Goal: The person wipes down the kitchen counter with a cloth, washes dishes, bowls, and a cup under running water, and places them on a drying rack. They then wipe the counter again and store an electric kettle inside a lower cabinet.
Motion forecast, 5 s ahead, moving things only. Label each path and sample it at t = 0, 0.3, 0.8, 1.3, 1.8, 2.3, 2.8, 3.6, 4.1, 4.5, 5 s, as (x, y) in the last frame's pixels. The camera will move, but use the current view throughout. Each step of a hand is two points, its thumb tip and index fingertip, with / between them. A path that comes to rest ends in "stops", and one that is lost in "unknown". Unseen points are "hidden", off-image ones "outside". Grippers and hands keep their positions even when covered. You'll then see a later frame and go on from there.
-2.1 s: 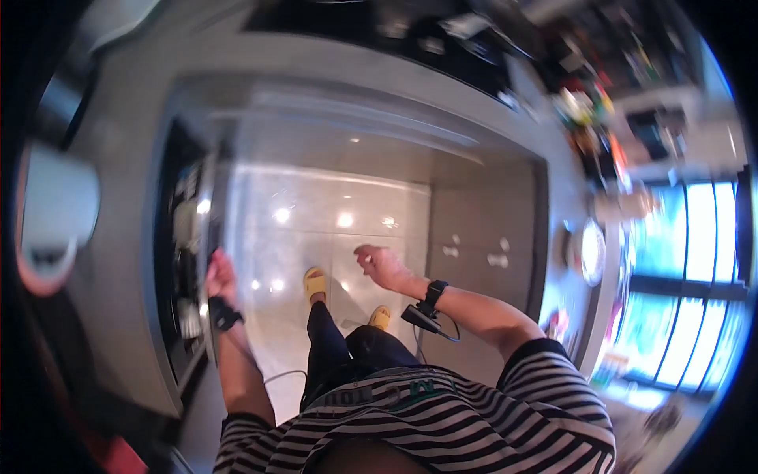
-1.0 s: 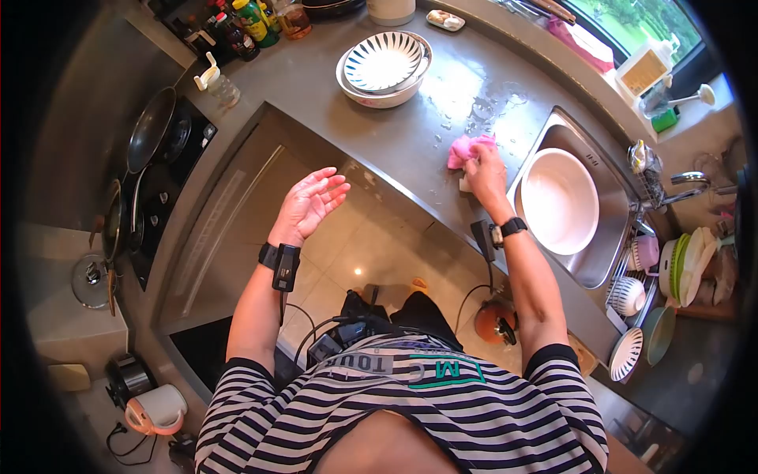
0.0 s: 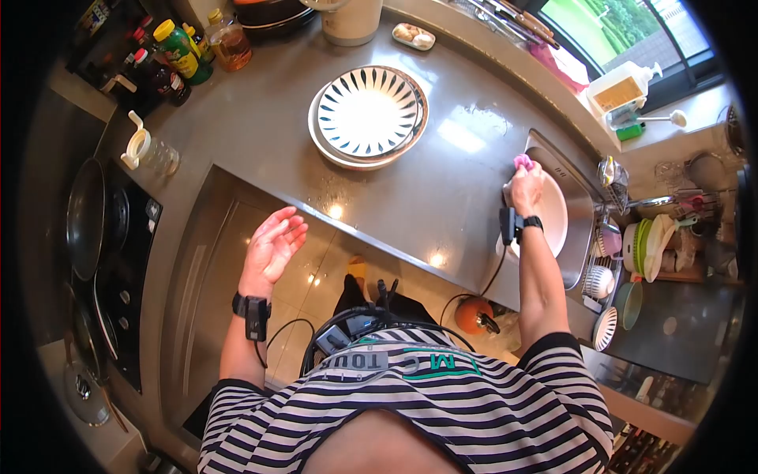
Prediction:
pink cloth: (522, 164) (434, 141) (510, 92) (504, 107) (338, 221) (337, 164) (552, 237) (410, 208) (389, 99) (584, 178) (525, 95)
white cloth: (510, 192) (474, 190) (491, 171) (504, 156) (405, 252) (399, 221) (532, 271) (468, 245) (529, 218) (566, 201) (484, 146)
large white bowl: (366, 126) (366, 126) (366, 126) (366, 126) (366, 126) (366, 126) (381, 126) (333, 105) (273, 127) (341, 148) (449, 176)
stack of plates with blue-striped top plate: (368, 113) (368, 113) (368, 113) (368, 113) (368, 113) (368, 113) (381, 118) (310, 105) (250, 128) (329, 148) (447, 171)
left hand: (284, 221)/(290, 209) (275, 222)/(281, 209) (295, 216)/(302, 205) (278, 154)/(288, 149) (233, 195)/(243, 194) (282, 145)/(285, 145) (344, 135)/(341, 129) (289, 151)/(285, 128) (229, 184)/(218, 156) (295, 190)/(289, 159) (396, 188)/(398, 158)
right hand: (513, 163)/(520, 155) (423, 168)/(418, 147) (489, 104)/(492, 88) (500, 124)/(507, 111) (338, 244)/(333, 219) (346, 208)/(331, 184) (544, 242)/(551, 236) (407, 262)/(386, 240) (392, 135)/(379, 113) (576, 179)/(578, 179) (503, 147)/(515, 144)

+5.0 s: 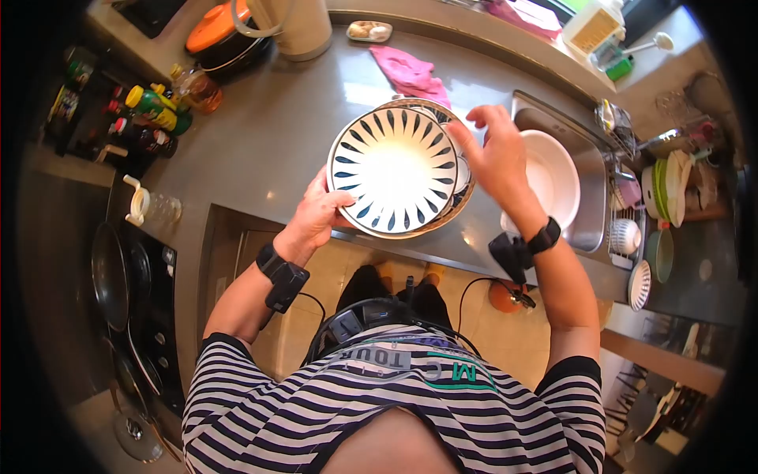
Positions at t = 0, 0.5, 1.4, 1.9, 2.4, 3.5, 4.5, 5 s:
white cloth: (456, 132) (304, 114) stops
large white bowl: (399, 173) (441, 171) (368, 153) (373, 157) (369, 158) (386, 157) (412, 140) (467, 152)
stack of plates with blue-striped top plate: (394, 169) (456, 168) (503, 169) (467, 180) (468, 176) (466, 180) (475, 179) (549, 187)
left hand: (352, 198)/(353, 166) (395, 172)/(391, 160) (310, 173)/(311, 166) (308, 183)/(309, 176) (305, 188)/(304, 181) (320, 182)/(316, 175) (356, 159)/(347, 146) (435, 156)/(428, 131)
right hand: (451, 126)/(469, 119) (474, 159)/(480, 150) (525, 162)/(526, 161) (489, 178)/(493, 177) (488, 171)/(493, 167) (482, 183)/(489, 181) (492, 184)/(492, 184) (569, 195)/(567, 190)

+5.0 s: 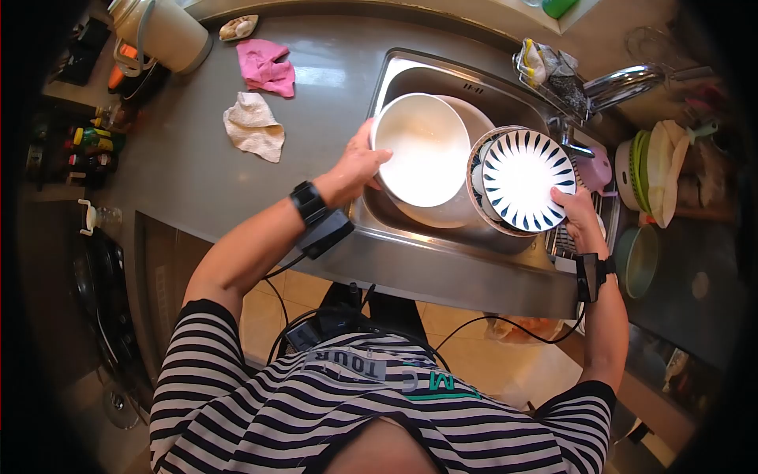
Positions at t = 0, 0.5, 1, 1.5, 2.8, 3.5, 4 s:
large white bowl: (420, 149) (437, 166) (429, 167) (435, 153) stops
stack of plates with blue-striped top plate: (526, 180) (509, 172) (536, 174) (539, 184) (598, 186) (593, 194) (601, 194)
single blue-striped plate: (604, 295) (604, 295) (604, 295) (604, 295) (604, 295) (604, 295) (610, 280)
left hand: (389, 152)/(384, 122) (417, 179)/(415, 168) (405, 162)/(407, 166) (393, 150)/(396, 139) (407, 157)/(402, 161) stops
right hand: (549, 189)/(548, 183) (546, 171)/(550, 170) (573, 182)/(575, 177) (573, 196)/(575, 187) (620, 208)/(626, 195) (600, 222)/(619, 202) (588, 283)/(604, 278)

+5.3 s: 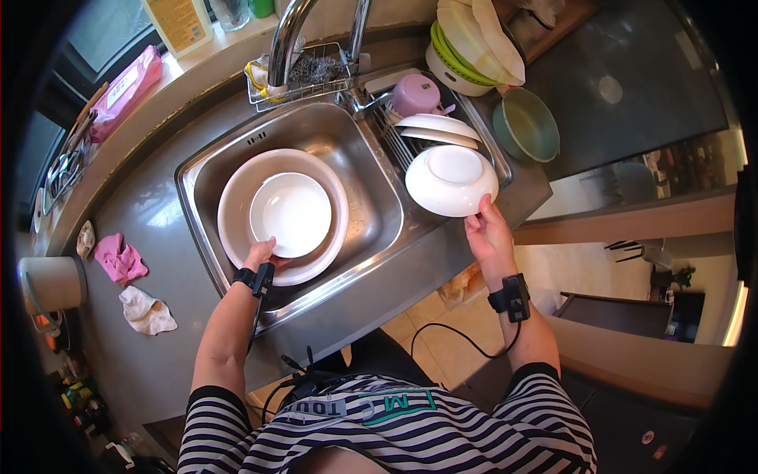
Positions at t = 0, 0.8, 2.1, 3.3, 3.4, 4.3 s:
large white bowl: (290, 214) (290, 217) (338, 195) (370, 219) (391, 216) (436, 214)
single blue-striped plate: (451, 180) (442, 150) (456, 153) stops
left hand: (273, 236)/(275, 238) (272, 240)/(276, 242) (274, 201)/(300, 173) (297, 208)/(318, 202) (318, 205)/(337, 200) (391, 213)/(399, 217)
right hand: (488, 193)/(480, 193) (465, 153)/(455, 155) (365, 222)/(370, 183) (439, 215)/(428, 191) (455, 202)/(437, 193) (482, 197)/(475, 189)

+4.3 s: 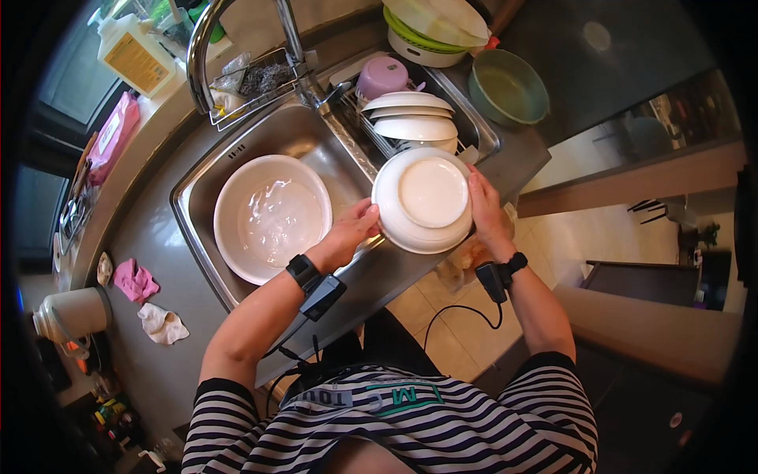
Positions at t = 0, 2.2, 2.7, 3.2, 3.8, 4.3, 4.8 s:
pink cloth: (135, 281) (135, 281) (135, 281) (135, 281) (165, 287) (177, 242) (199, 297)
white cloth: (162, 325) (228, 336) (281, 351) (290, 362) (210, 308) (221, 268) (249, 326)
large white bowl: (424, 200) (495, 206) stops
clear cup with cream handles: hidden (178, 451) (178, 451) (178, 451) (187, 463) (182, 466) (161, 458)
left hand: (378, 206)/(388, 207) (252, 293)/(242, 290) (259, 344)/(239, 332) (198, 425)/(199, 446) (193, 432)/(188, 447) (192, 432)/(186, 440) (177, 418)/(165, 424)
right hand: (473, 175)/(465, 167) (456, 213)/(448, 207) (302, 305)/(277, 302) (303, 309)/(286, 304) (208, 271)/(171, 250) (221, 241)/(200, 222) (261, 280)/(236, 266)

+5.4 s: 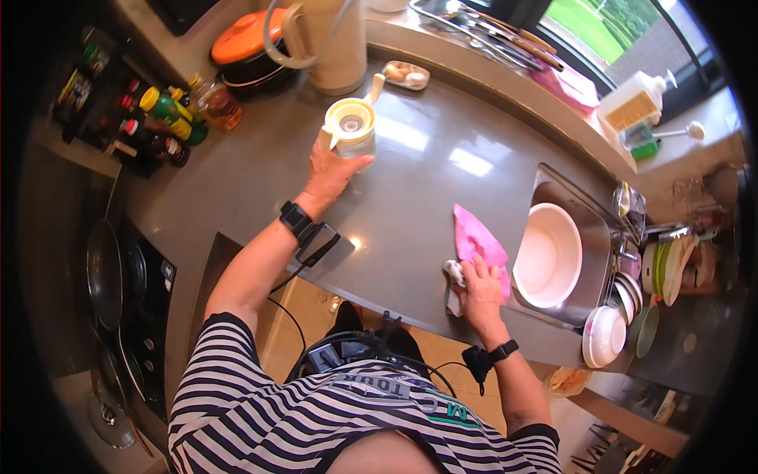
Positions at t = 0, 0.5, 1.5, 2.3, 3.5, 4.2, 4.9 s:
pink cloth: (480, 245) (484, 247) (500, 266) (197, 277) (285, 170) (534, 201) (495, 209)
white cloth: (455, 286) (451, 282) (472, 296) (218, 299) (256, 192) (497, 219) (463, 214)
clear cup with cream handles: (352, 128) (472, 114) (532, 147) stops
left hand: (370, 158)/(353, 128) (467, 136)/(454, 106) (406, 257)/(402, 232) (276, 362)/(269, 351) (295, 328)/(292, 312) (300, 330)/(296, 313) (342, 277)/(343, 258)
right hand: (459, 287)/(465, 264) (456, 282)/(463, 262) (472, 294)/(491, 261) (221, 291)/(203, 274) (267, 198)/(266, 176) (515, 198)/(525, 196) (475, 225)/(485, 207)

